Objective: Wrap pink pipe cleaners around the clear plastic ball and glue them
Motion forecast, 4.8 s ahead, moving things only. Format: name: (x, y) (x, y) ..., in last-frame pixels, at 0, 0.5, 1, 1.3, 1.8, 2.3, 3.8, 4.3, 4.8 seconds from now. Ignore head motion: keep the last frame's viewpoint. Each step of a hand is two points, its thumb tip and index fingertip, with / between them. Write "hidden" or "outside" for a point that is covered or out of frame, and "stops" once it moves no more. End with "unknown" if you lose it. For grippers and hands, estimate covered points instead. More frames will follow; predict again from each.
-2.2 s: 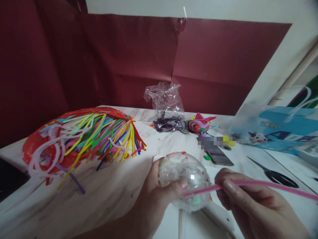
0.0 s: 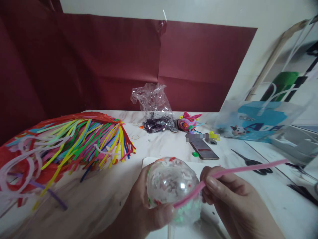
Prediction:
clear plastic ball: (174, 191) (176, 195) (175, 194) (175, 194) (175, 192) (177, 195) (187, 196) (185, 185) (181, 186)
pink pipe cleaner: (226, 171) (226, 171) (219, 172) (210, 172) (207, 175) (204, 179) (212, 194) (212, 189) (210, 189)
left hand: (176, 206)/(172, 166) (176, 210)/(174, 167) (177, 217)/(173, 167) (173, 217)/(172, 166) (175, 216)/(170, 163) (173, 214)/(175, 166) (159, 208)/(175, 175) (169, 201)/(160, 160) (170, 198)/(162, 162)
right hand: (205, 175)/(208, 190) (202, 175)/(203, 188) (198, 175)/(201, 186) (198, 175)/(200, 185) (197, 175)/(199, 186) (200, 175)/(201, 181) unknown

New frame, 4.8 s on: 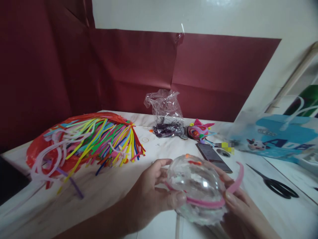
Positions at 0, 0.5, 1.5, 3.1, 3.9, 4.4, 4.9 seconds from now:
clear plastic ball: (196, 189) (192, 190) (185, 191) (184, 195) (185, 196) (185, 197) (186, 202)
pink pipe cleaner: (226, 196) (223, 202) (238, 210) (241, 197) (238, 191) (236, 191) (238, 195)
left hand: (188, 196)/(175, 165) (201, 216)/(175, 160) (197, 204)/(175, 161) (200, 210)/(180, 170) unknown
right hand: (221, 186)/(202, 162) (214, 195)/(203, 166) (214, 201)/(213, 213) (209, 190)/(212, 203) (211, 183)/(213, 192) (208, 186)/(212, 194) (203, 190)/(206, 199)

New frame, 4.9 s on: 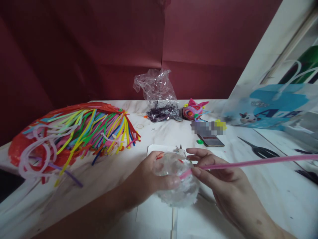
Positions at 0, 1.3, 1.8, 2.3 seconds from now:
pink pipe cleaner: (226, 165) (230, 160) (217, 164) (221, 169)
left hand: (184, 180)/(175, 160) (183, 181)/(167, 151) (188, 190)/(170, 151) (187, 194)/(166, 151)
right hand: (192, 166)/(195, 174) (196, 172)/(188, 148) (185, 171)/(182, 150) (180, 179)/(183, 152)

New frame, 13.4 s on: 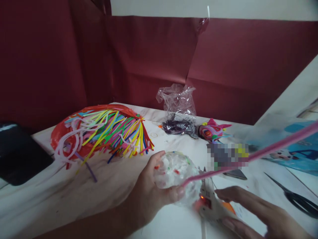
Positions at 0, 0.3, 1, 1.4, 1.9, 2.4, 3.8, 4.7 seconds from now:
clear plastic ball: (178, 178) (193, 187) (194, 193) (196, 197) (197, 200) (197, 200) (191, 197) (192, 194)
pink pipe cleaner: (234, 166) (250, 195) (247, 191) (243, 183) (231, 183) (223, 187) (215, 191) (225, 192)
white hot glue gun: (215, 206) (240, 225) (240, 225) (240, 225) (240, 225) (240, 225) hidden hidden
left hand: (186, 189)/(165, 154) (205, 207)/(176, 159) (205, 218)/(178, 162) (208, 224)/(183, 165) (208, 226)/(185, 168) (207, 231)/(186, 167) (200, 222)/(181, 168) (201, 221)/(183, 165)
right hand: (220, 213)/(208, 200) (226, 206)/(221, 199) (224, 192)/(229, 200) (221, 188)/(225, 195) (216, 185)/(222, 193) (214, 180)/(201, 161) (194, 201)/(193, 165) (202, 197)/(194, 165)

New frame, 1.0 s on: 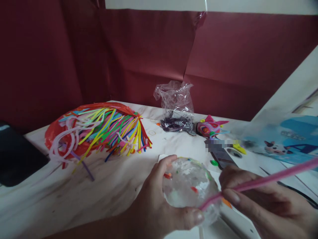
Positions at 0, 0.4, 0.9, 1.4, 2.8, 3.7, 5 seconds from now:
clear plastic ball: (191, 190) (193, 194) (194, 196) (194, 197) (188, 193) (189, 190) (209, 202)
pink pipe cleaner: (243, 187) (239, 178) (228, 178) (220, 183) (212, 187) (222, 188) (218, 180)
left hand: (202, 215)/(175, 159) (205, 221)/(180, 162) (205, 223)/(182, 165) (204, 227)/(183, 164) (197, 218)/(179, 165) (197, 218)/(180, 162) (203, 229)/(190, 171)
right hand: (220, 188)/(225, 196) (218, 184)/(221, 191) (212, 181)/(219, 189) (211, 176)/(199, 157) (190, 198)/(191, 162) (199, 194)/(192, 162) (227, 187)/(215, 181)

